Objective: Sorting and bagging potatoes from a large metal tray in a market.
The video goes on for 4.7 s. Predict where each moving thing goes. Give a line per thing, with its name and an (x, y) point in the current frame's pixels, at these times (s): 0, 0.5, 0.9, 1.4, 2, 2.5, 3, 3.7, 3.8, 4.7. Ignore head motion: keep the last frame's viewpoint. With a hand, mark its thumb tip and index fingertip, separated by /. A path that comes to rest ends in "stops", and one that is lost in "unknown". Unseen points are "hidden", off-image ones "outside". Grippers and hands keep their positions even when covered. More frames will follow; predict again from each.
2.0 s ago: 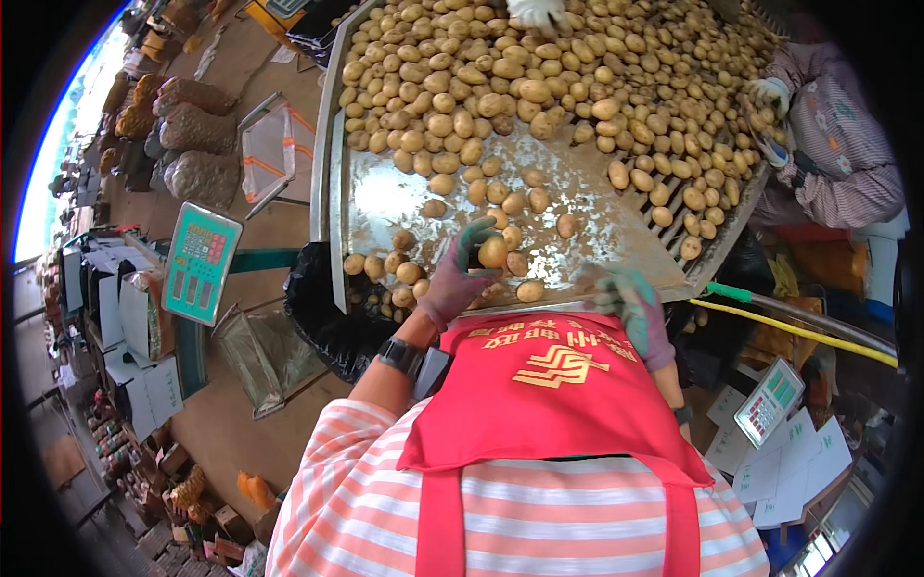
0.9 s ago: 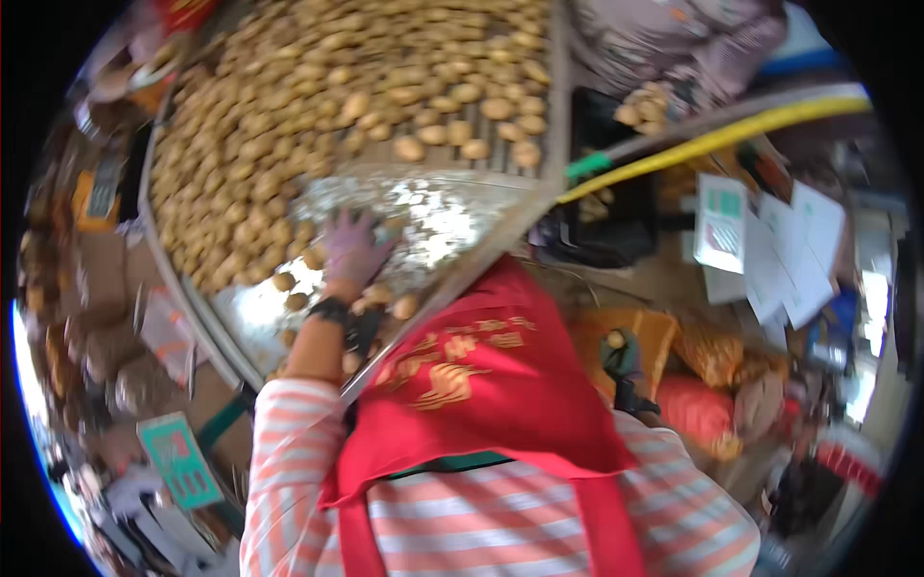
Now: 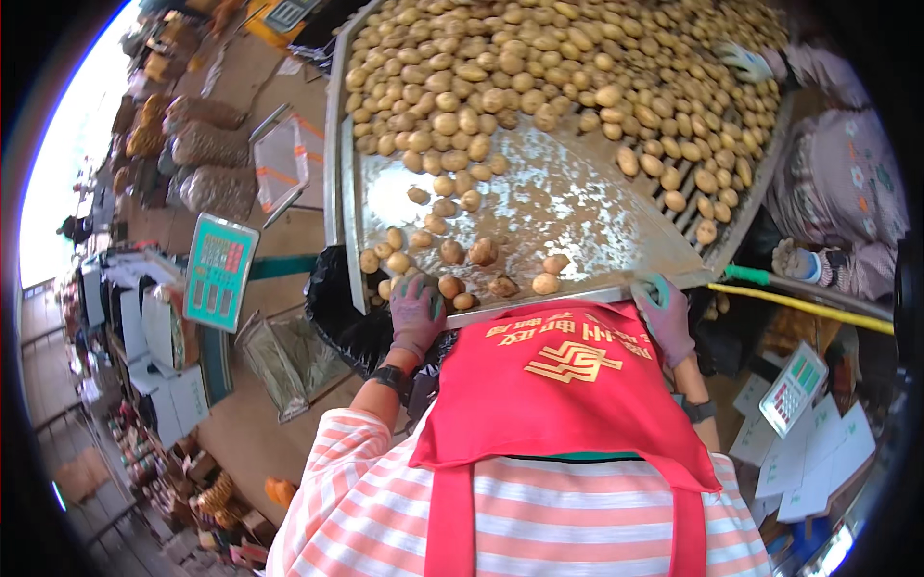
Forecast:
small yellow potato: hidden (477, 197) (477, 197) (477, 197) (524, 212) (591, 246) (559, 248) (629, 284) (631, 290) (726, 339)
blemished potato: hidden hidden hidden hidden hidden hidden (498, 202) (614, 263) (619, 269) (745, 331)
left hand: (440, 304)/(433, 288) (507, 286)/(503, 252) (438, 274)/(428, 259) (481, 198)/(471, 175) (530, 225)/(516, 201) (458, 190)/(446, 180) (483, 211)/(499, 188) (464, 217)/(454, 196) (477, 220)/(470, 201) (488, 209)/(487, 210)
right hand: (633, 293)/(639, 278) (520, 275)/(512, 262) (629, 256)/(630, 247) (622, 253)/(629, 248) (583, 222)/(566, 225) (595, 220)/(579, 226) (548, 224)/(528, 210) (630, 252)/(612, 258) (634, 260)/(618, 263) (758, 336)/(748, 319)

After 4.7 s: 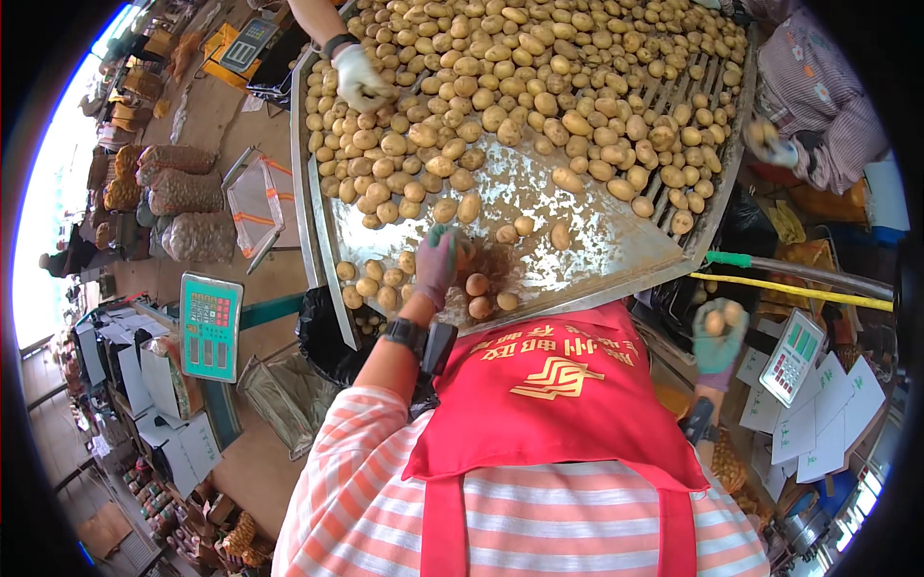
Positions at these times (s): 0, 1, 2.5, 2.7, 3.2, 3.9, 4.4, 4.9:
handful of oval potatoes: hidden (470, 291) (656, 329) (691, 403) hidden hidden hidden hidden
small brown potato: hidden hidden hidden hidden hidden (370, 382) (264, 409) hidden
left hand: (458, 232)/(458, 232) (457, 275)/(482, 252) (599, 306)/(613, 287) (547, 260)/(548, 238) (498, 254)/(494, 241) (356, 376)/(367, 369) (270, 395)/(273, 389) (494, 257)/(490, 228)
right hand: (745, 315)/(733, 299) (559, 193)/(565, 170) (681, 329)/(654, 316) (696, 402)/(698, 392) (689, 362)/(684, 358) (516, 248)/(504, 202) (518, 263)/(514, 224) (526, 258)/(525, 236)

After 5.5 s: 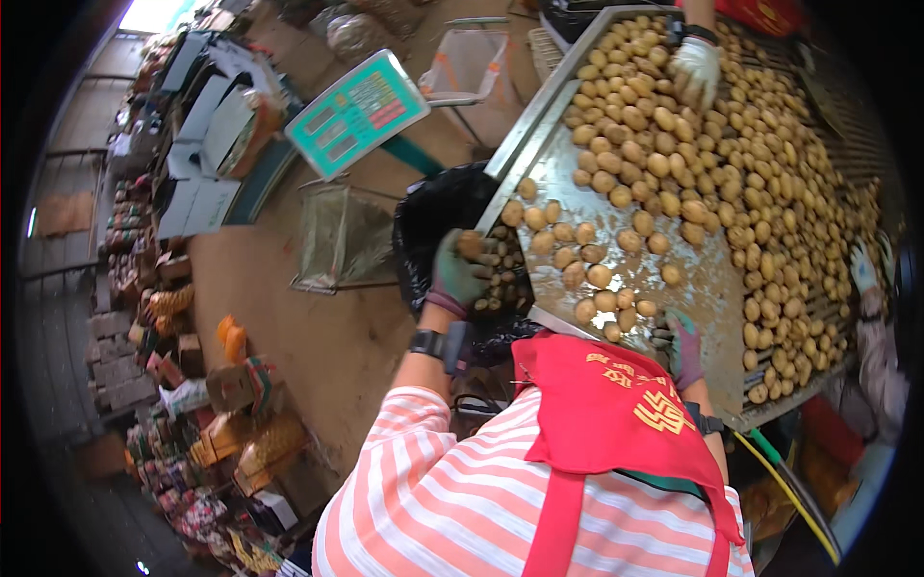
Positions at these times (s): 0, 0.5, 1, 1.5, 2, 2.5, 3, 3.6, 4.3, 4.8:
oval tan potato: hidden hidden hidden hidden hidden hidden (590, 263) (606, 282) (530, 300) (493, 298)
oval tan potato: hidden hidden hidden hidden hidden hidden hidden (597, 257) (528, 274) (486, 274)
left hand: (459, 232)/(476, 234) (518, 234)/(519, 223) (581, 272)/(595, 248) (630, 297)/(633, 282) (624, 247)/(624, 226) (628, 276)/(640, 247) (592, 258)/(606, 253) (589, 241)/(614, 251) (519, 254)/(540, 267) (478, 256)/(503, 264)
right hand: (668, 315)/(663, 309) (637, 312)/(632, 301) (674, 328)/(668, 323) (673, 311)/(657, 297) (634, 312)/(643, 283) (688, 315)/(682, 317) (680, 250)/(683, 217) (655, 280)/(645, 272) (675, 328)/(667, 325) (677, 328)/(667, 327)

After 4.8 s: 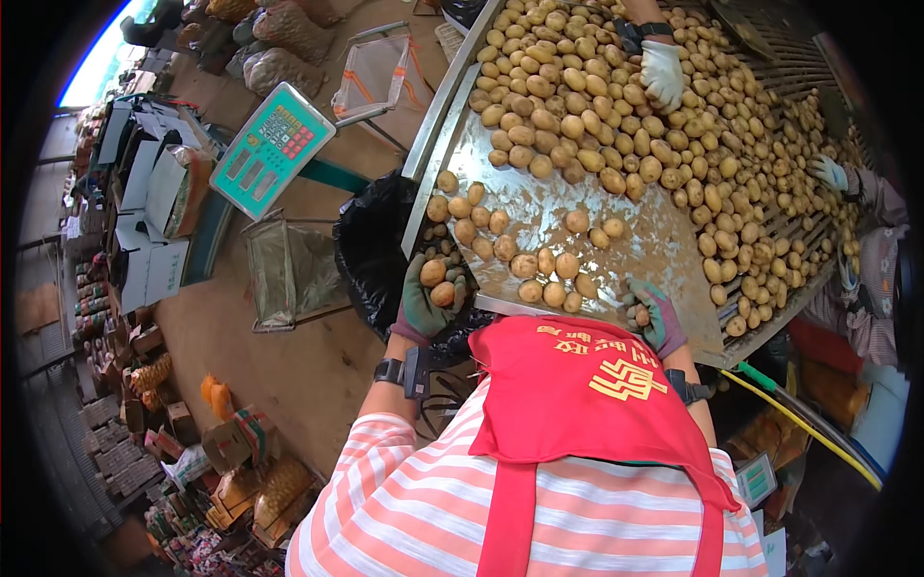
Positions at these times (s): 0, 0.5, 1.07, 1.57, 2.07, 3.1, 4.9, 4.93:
oval tan potato: (443, 294) (521, 279) (655, 350) hidden hidden hidden hidden hidden
oval tan potato: (432, 273) (516, 255) (670, 358) hidden hidden hidden hidden hidden
handful of brown potatoes: hidden hidden hidden (566, 266) (679, 367) hidden hidden hidden
left hand: (420, 257)/(446, 259) (506, 233)/(531, 241) (675, 344)/(701, 338) (567, 264)/(572, 244) (662, 348)/(670, 342) (559, 252)/(562, 252) (434, 350)/(438, 342) (435, 351)/(439, 343)
right hand: (638, 284)/(629, 286) (644, 303)/(635, 283) (683, 355)/(670, 360) (706, 443)/(705, 431) (687, 367)/(683, 349) (653, 480)/(647, 468) (467, 215)/(469, 169) (468, 220)/(469, 173)

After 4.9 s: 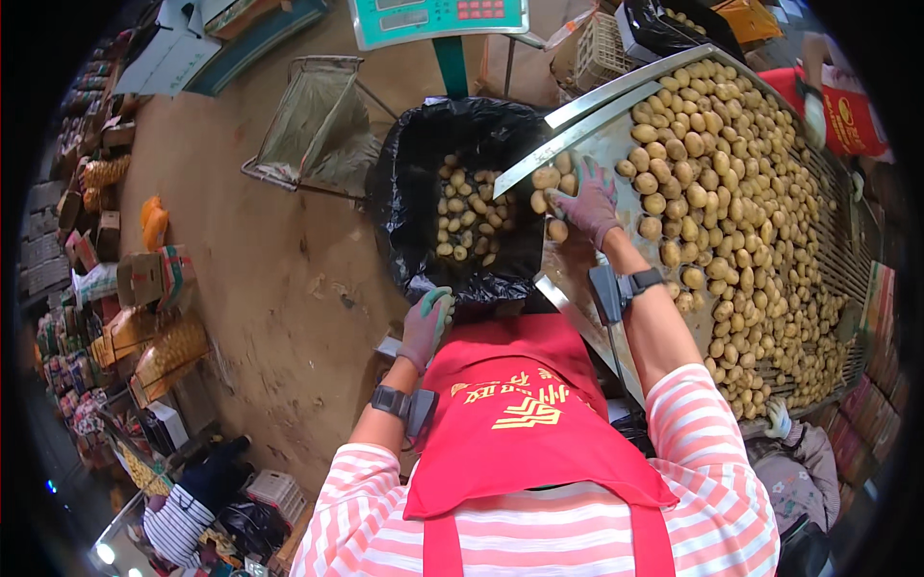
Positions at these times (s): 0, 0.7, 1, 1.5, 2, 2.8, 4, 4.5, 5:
scuffed pale potato: hidden hidden hidden hidden hidden hidden hidden (608, 302) (647, 332)
left hand: (445, 298)/(450, 291) (453, 297)/(458, 292) (450, 278)/(453, 273) (477, 259)/(474, 240) (479, 251)/(473, 254) (502, 214)/(499, 201) (467, 278)/(465, 274) (589, 262)/(625, 274) (650, 319)/(657, 326)
right hand: (555, 196)/(582, 158) (553, 244)/(563, 213) (595, 233)/(615, 206) (604, 240)/(621, 213) (606, 239)/(622, 213) unknown

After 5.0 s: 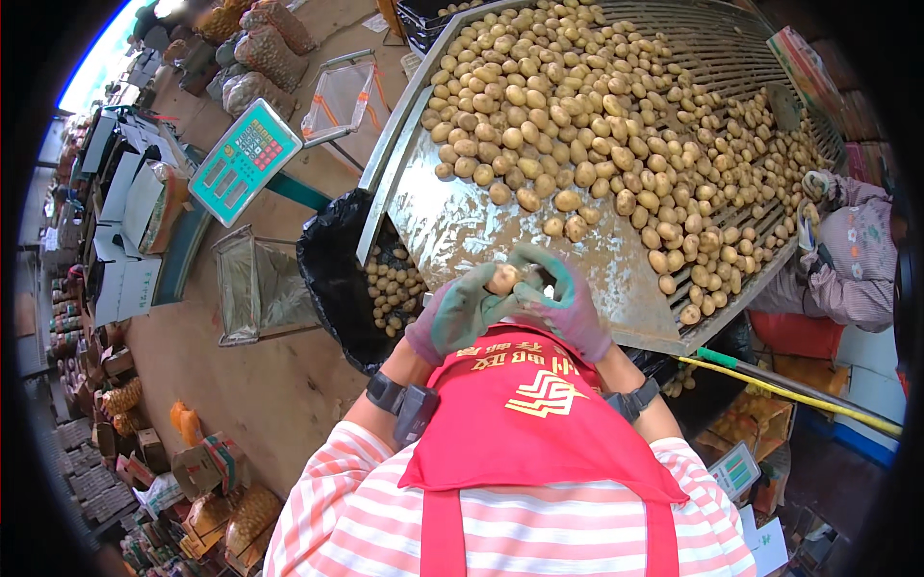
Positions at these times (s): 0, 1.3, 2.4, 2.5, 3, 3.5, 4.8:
metal gate bar: (391, 173) (391, 173) (391, 173) (391, 173) (422, 187) (437, 178) (437, 178)
scuffed pale potato: (501, 278) (292, 278) hidden hidden hidden hidden hidden
round brown potato: hidden hidden (482, 228) (461, 229) hidden hidden hidden
left hand: (486, 267)/(517, 267) (274, 276)/(280, 275) (473, 201)/(481, 209) (455, 204)/(457, 206) (429, 250)/(408, 251) (484, 200)/(476, 203) (536, 104)/(530, 81)
right hand: (521, 295)/(525, 250) (570, 294)/(564, 286) (588, 264)/(579, 261) (581, 251)/(572, 247) (577, 251)/(570, 249) (556, 217)/(560, 197) (627, 255)/(610, 247)

